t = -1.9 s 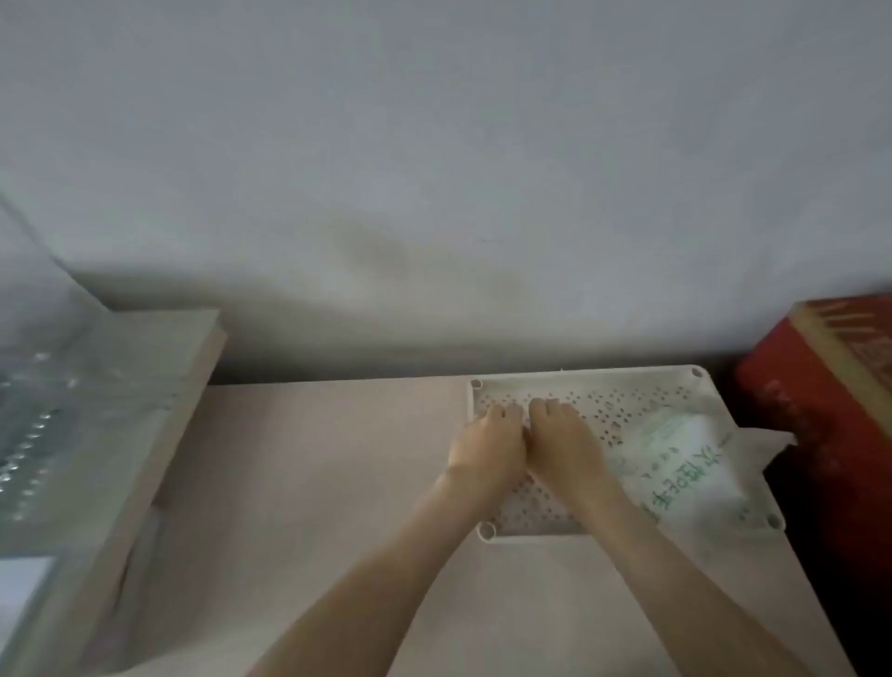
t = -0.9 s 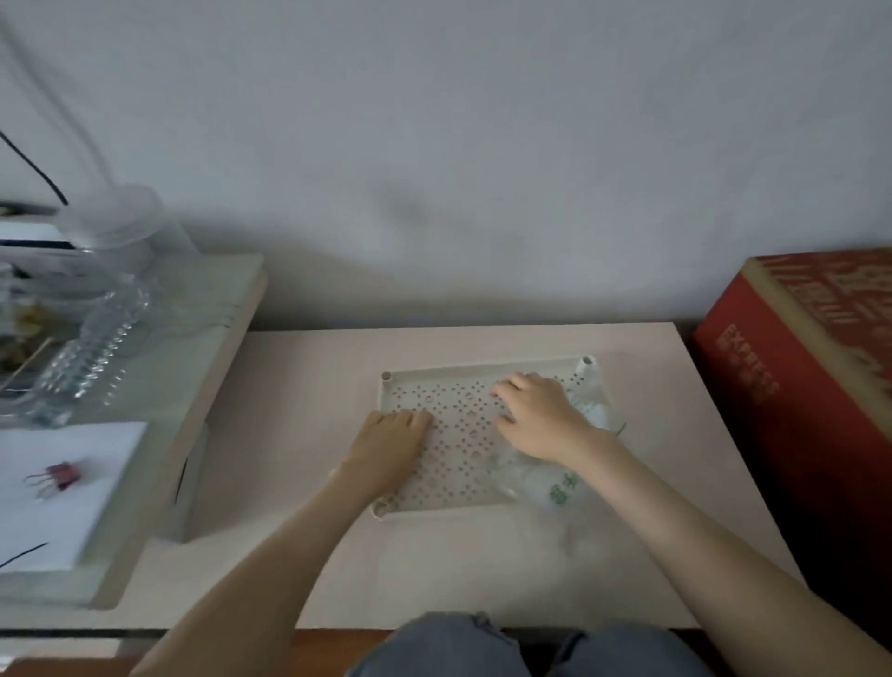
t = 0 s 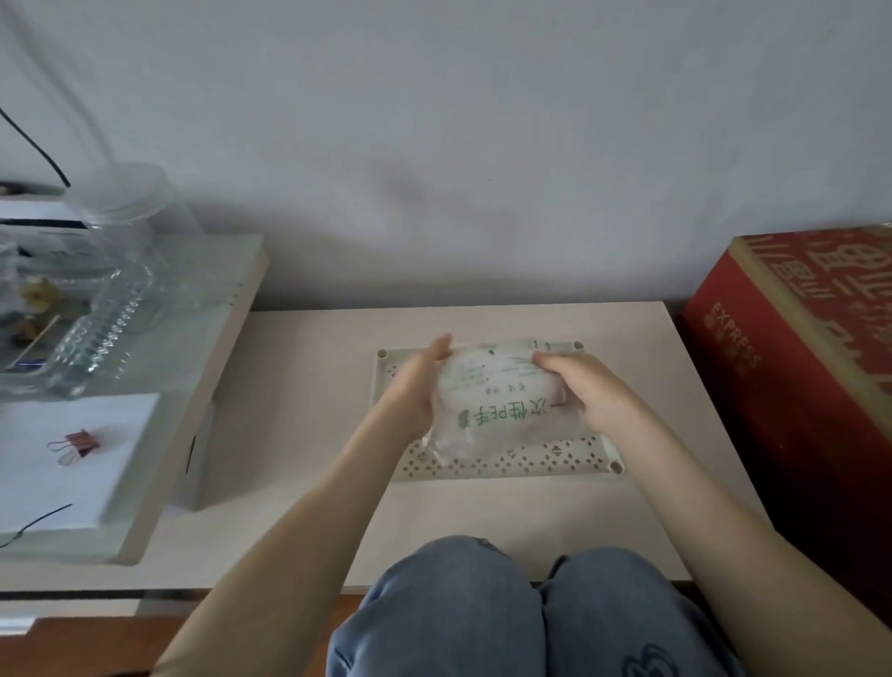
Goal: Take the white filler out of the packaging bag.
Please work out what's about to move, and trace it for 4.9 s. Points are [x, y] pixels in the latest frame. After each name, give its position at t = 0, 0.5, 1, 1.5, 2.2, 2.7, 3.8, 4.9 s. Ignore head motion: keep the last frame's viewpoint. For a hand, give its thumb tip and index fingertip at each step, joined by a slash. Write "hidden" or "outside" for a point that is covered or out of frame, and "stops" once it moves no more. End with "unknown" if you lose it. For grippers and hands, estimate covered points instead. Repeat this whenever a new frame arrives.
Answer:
clear packaging bag with green print: [499, 401] [490, 395] [493, 400] [485, 403] [528, 394] [505, 374] [484, 302] [345, 443]
bundle of white plastic gloves: [495, 405] [486, 397] [486, 401] [475, 404] [440, 370] [376, 343] [482, 400] [477, 390]
left hand: [455, 341]/[465, 361] [415, 390]/[422, 390] [457, 379]/[453, 385] [461, 374]/[445, 391] [416, 356]/[423, 362] [379, 351]/[383, 326] [459, 340]/[462, 332] [316, 407]/[321, 371]
right hand: [529, 355]/[526, 367] [526, 355]/[522, 361] [501, 374]/[501, 381] [505, 380]/[503, 378] [567, 380]/[592, 389] [550, 356]/[552, 359] [557, 308]/[536, 311] [330, 444]/[330, 397]

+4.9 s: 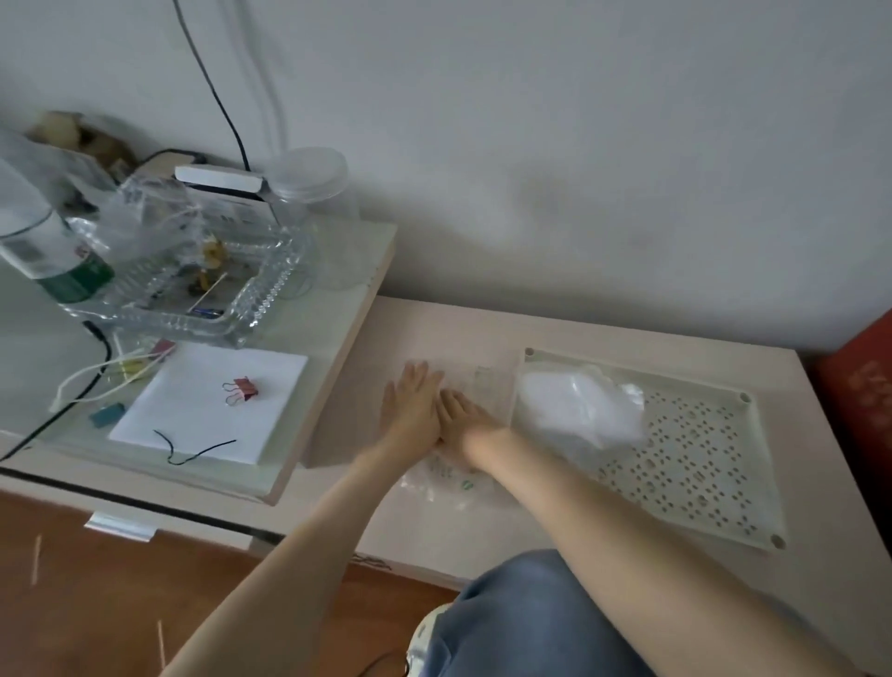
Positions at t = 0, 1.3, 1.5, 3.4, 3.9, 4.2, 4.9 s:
clear packaging bag with green print: [449, 436] [481, 487] stops
bundle of white plastic gloves: [583, 409] [597, 424] [598, 416] [504, 407] [487, 399] [482, 427] [519, 407]
left hand: [425, 397]/[432, 363] [603, 421]/[587, 405] [609, 422]/[591, 400] [473, 369]/[486, 377] [499, 377]/[473, 378] [452, 402]/[454, 409] [518, 392]/[509, 397]
right hand: [431, 434]/[433, 389] [595, 426]/[608, 394] [597, 404]/[605, 386] [499, 405]/[495, 403] [503, 348]/[477, 389] [483, 402]/[482, 423] [509, 397]/[506, 404]

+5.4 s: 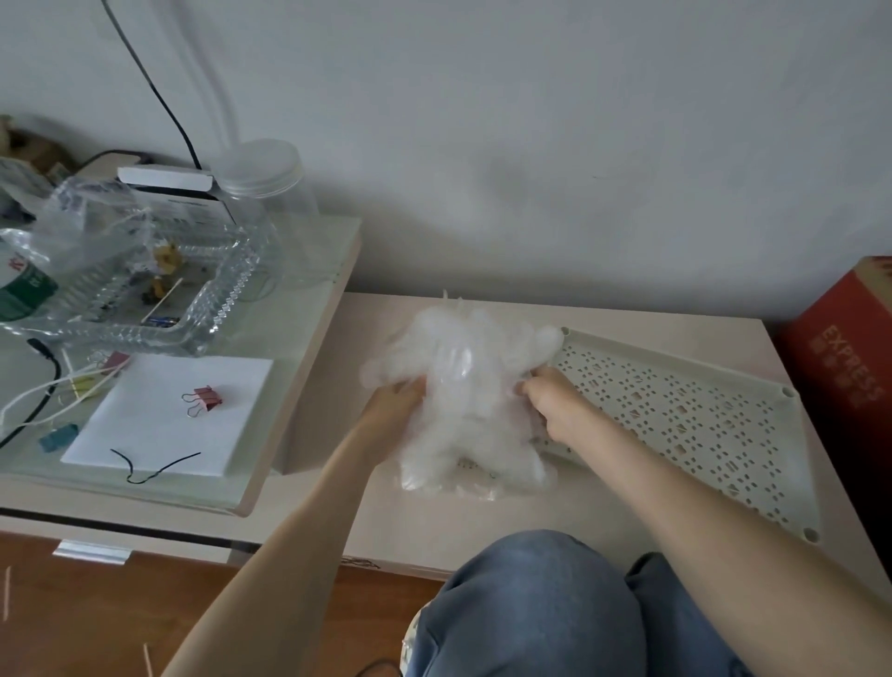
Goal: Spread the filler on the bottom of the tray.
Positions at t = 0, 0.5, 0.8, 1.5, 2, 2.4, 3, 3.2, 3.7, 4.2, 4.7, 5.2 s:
bundle of white plastic gloves: [467, 395] [461, 398] [451, 399] [450, 390] [455, 393] [456, 395] [478, 370] [491, 374] [473, 383] [466, 392] [484, 384] [484, 374]
left hand: [429, 378]/[435, 386] [425, 367]/[434, 355] [442, 414]/[428, 376] [449, 425]/[426, 380] [444, 438]/[445, 391] [410, 403]/[422, 393] [405, 352]/[372, 343] [442, 405]/[466, 373] [424, 387]/[381, 372] [382, 392]/[385, 390] [438, 336]/[464, 362] [469, 419]/[458, 389]
right hand: [522, 387]/[508, 379] [474, 398]/[510, 353] [514, 382]/[525, 351] [462, 411]/[486, 389] [477, 382]/[454, 360] [447, 421]/[443, 401] [499, 392]/[490, 388] [520, 377]/[528, 390] [506, 379]/[515, 366] [491, 400]/[511, 386] [459, 398]/[459, 394] [512, 363]/[515, 375]

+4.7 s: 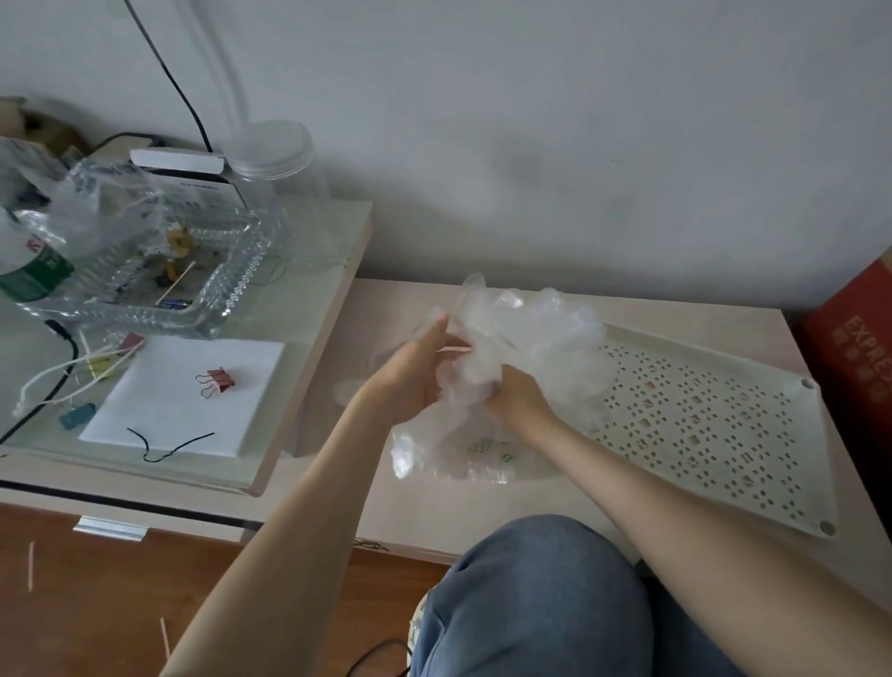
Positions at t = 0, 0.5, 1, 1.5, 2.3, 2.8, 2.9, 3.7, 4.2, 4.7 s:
white perforated plastic tray: [697, 423] [697, 423] [697, 423] [697, 423] [697, 423] [697, 423] [697, 423] [697, 423] [680, 405] [664, 399]
bundle of white plastic gloves: [495, 370] [495, 361] [482, 368] [492, 370] [457, 374] [441, 380] [441, 379] [430, 396] stops
thin translucent plastic glove: hidden hidden hidden hidden hidden hidden hidden [591, 332] [670, 390] [655, 378]
left hand: [449, 321]/[475, 348] [479, 405]/[468, 376] [462, 418]/[480, 369] [440, 400]/[452, 370] [449, 393]/[452, 375] [446, 398]/[447, 382] [457, 390]/[446, 371] [555, 350]/[571, 342] [588, 437]/[589, 364] [620, 355]/[601, 352]
right hand: [469, 384]/[469, 380] [523, 350]/[526, 363] [458, 392]/[464, 302] [534, 359]/[538, 342] [458, 421]/[458, 391] [452, 397]/[478, 375] [465, 366]/[490, 370] [642, 337]/[629, 334] [725, 402]/[713, 409] [708, 410]/[700, 399]

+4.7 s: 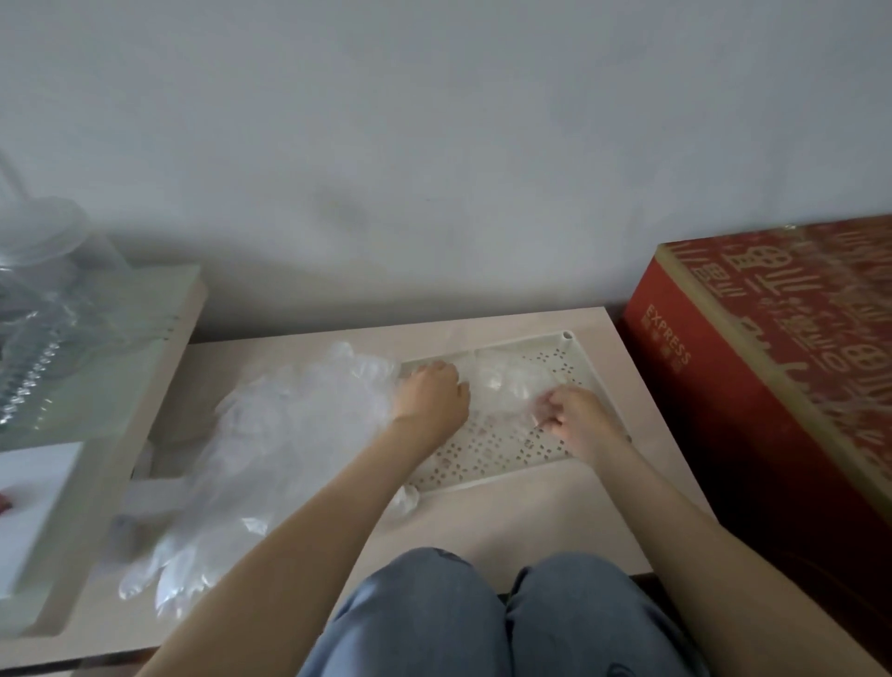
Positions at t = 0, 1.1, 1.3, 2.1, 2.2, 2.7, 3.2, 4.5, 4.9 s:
thin translucent plastic glove: [502, 391] [485, 403] [491, 399] [489, 414] [491, 414] [500, 413] [500, 410] [488, 408] [483, 402]
left hand: [464, 376]/[452, 376] [465, 420]/[451, 381] [460, 424]/[446, 383] [482, 406]/[465, 390] [483, 408]/[474, 376] [496, 400]/[484, 359] [486, 401]/[482, 381] [474, 357]/[455, 339] [455, 347]/[454, 347]
right hand: [553, 409]/[542, 402] [493, 417]/[485, 382] [531, 392]/[528, 365] [490, 403]/[496, 371] [500, 399]/[508, 367] [528, 385]/[543, 353] [517, 398]/[521, 363] [508, 355]/[514, 335] [473, 336]/[475, 340]

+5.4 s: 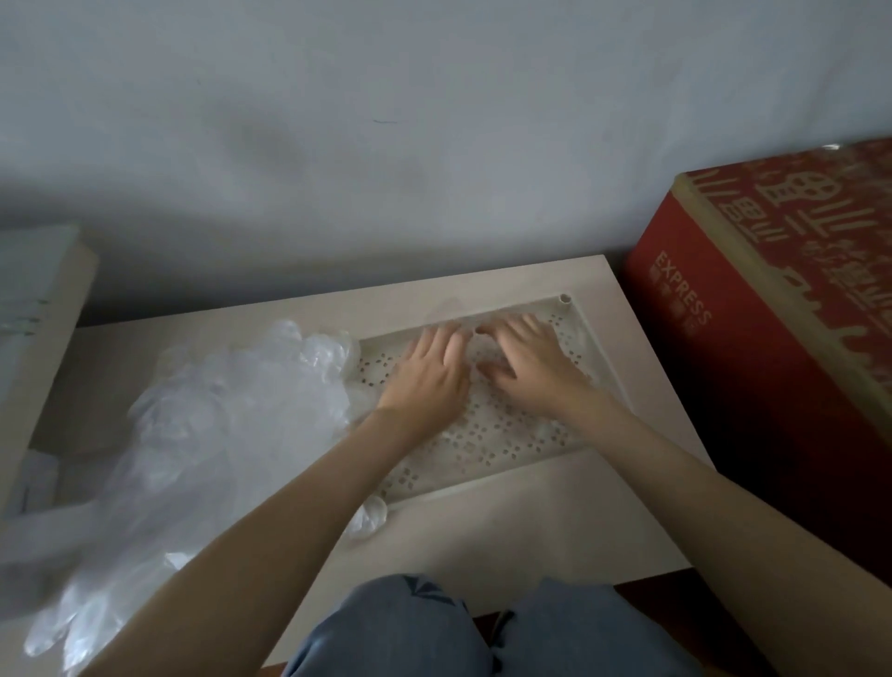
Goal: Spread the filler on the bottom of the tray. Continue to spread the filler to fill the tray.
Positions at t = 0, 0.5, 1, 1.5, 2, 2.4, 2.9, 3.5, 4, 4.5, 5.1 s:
bundle of white plastic gloves: [216, 463] [216, 463] [216, 463] [216, 463] [216, 463] [231, 480] [210, 485] stops
thin translucent plastic glove: [477, 395] [488, 403] [495, 406] [467, 435] [467, 435] [467, 435] [467, 435] [467, 435] [467, 435] hidden hidden
thin translucent plastic glove: hidden hidden hidden hidden [305, 375] [308, 379] [275, 388] [359, 342] [471, 359] [455, 370] [446, 402]
left hand: [462, 367]/[460, 337] [476, 400]/[465, 341] [475, 395]/[460, 338] [318, 359]/[286, 332] [274, 392]/[256, 393] [229, 416]/[239, 417] [243, 377]/[248, 376] [317, 352]/[324, 331] [424, 354]/[425, 353] [394, 331]/[392, 345] [420, 349]/[399, 361]
right hand: [479, 363]/[479, 328] [530, 353]/[541, 301] [533, 363]/[530, 321] [437, 368]/[434, 326] [303, 402]/[332, 386] [351, 369]/[341, 381] [258, 421]/[272, 388] [394, 319]/[422, 326] [489, 311]/[470, 304] [520, 300]/[514, 286] [457, 332]/[467, 338]

